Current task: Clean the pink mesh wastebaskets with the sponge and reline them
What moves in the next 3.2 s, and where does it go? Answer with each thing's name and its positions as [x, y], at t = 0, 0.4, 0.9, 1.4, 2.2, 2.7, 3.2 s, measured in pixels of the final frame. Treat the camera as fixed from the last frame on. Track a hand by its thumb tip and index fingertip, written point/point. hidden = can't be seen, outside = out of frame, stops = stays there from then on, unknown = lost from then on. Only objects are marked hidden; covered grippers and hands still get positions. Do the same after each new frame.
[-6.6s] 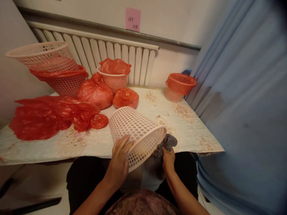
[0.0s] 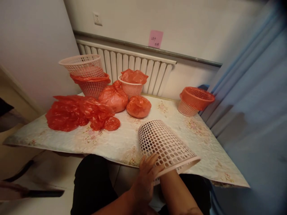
pink mesh wastebasket: [165, 148] [166, 148] [164, 150] [166, 148] [166, 148] [158, 143] [154, 143]
left hand: [156, 178]/[162, 167] [155, 177]/[163, 166] [150, 175]/[159, 165] [151, 171]/[161, 162] [145, 176]/[144, 179] [152, 165]/[149, 170] [142, 180]/[143, 177]

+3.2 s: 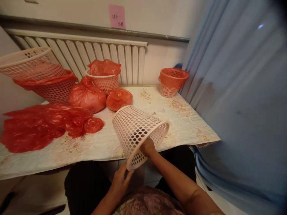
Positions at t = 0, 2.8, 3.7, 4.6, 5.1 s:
gray sponge cloth with purple trim: [139, 136] hidden hidden [142, 145] [143, 136]
left hand: [133, 169]/[133, 166] [132, 165]/[131, 170] [135, 163]/[133, 169] [135, 161]/[133, 167] [135, 165]/[134, 163]

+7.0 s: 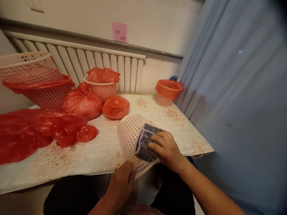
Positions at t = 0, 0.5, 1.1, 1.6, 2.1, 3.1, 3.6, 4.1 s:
pink mesh wastebasket: [137, 142] [139, 145] [130, 146] [120, 147] [123, 147] [122, 147] [123, 149] [121, 147]
gray sponge cloth with purple trim: [148, 143] [166, 136] [148, 134] [132, 140] [153, 149] [153, 132] [154, 141] [142, 129]
left hand: [134, 170]/[133, 176] [129, 179]/[128, 184] [118, 176]/[114, 182] [115, 164]/[114, 173] [111, 171]/[110, 181] [111, 168]/[110, 179] [106, 170]/[104, 179] [114, 163]/[114, 171]
right hand: [154, 147]/[147, 145] [165, 141]/[167, 134] [154, 138]/[148, 135] [140, 142]/[132, 141] [150, 145]/[152, 142] [149, 135]/[152, 130] [150, 139]/[152, 135] [145, 133]/[142, 128]

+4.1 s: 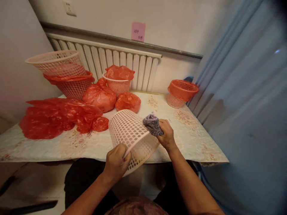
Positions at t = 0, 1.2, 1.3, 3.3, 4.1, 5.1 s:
pink mesh wastebasket: [132, 139] [142, 137] [142, 137] [140, 137] [140, 134] [137, 139]
gray sponge cloth with purple trim: [153, 125] [185, 149] [168, 154] hidden [141, 162] [162, 149]
left hand: [126, 151]/[125, 158] [129, 157]/[138, 144] [131, 157]/[140, 143] [132, 161]/[137, 147] [130, 159]/[136, 146] [111, 134]/[104, 122]
right hand: [156, 129]/[153, 123] [183, 148]/[184, 148] [170, 149]/[170, 147] unknown

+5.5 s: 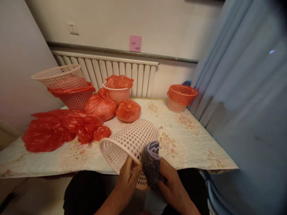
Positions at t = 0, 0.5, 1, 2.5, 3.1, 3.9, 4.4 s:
pink mesh wastebasket: [131, 149] [147, 154] [144, 140] [143, 140] [144, 141] [141, 142] [142, 145]
gray sponge cloth with purple trim: [151, 163] [171, 141] [166, 132] [155, 133] [168, 125] [145, 131] [152, 130]
left hand: [138, 162]/[139, 156] [139, 161]/[143, 159] [136, 149]/[139, 145] [138, 151]/[140, 146] [139, 160]/[142, 156] [139, 164]/[143, 157] [144, 168]/[146, 156]
right hand: [158, 179]/[146, 167] [177, 146]/[171, 140] [167, 143]/[163, 134] [153, 146]/[147, 135] [168, 135]/[162, 127] [144, 141]/[136, 135] [151, 140]/[143, 132]

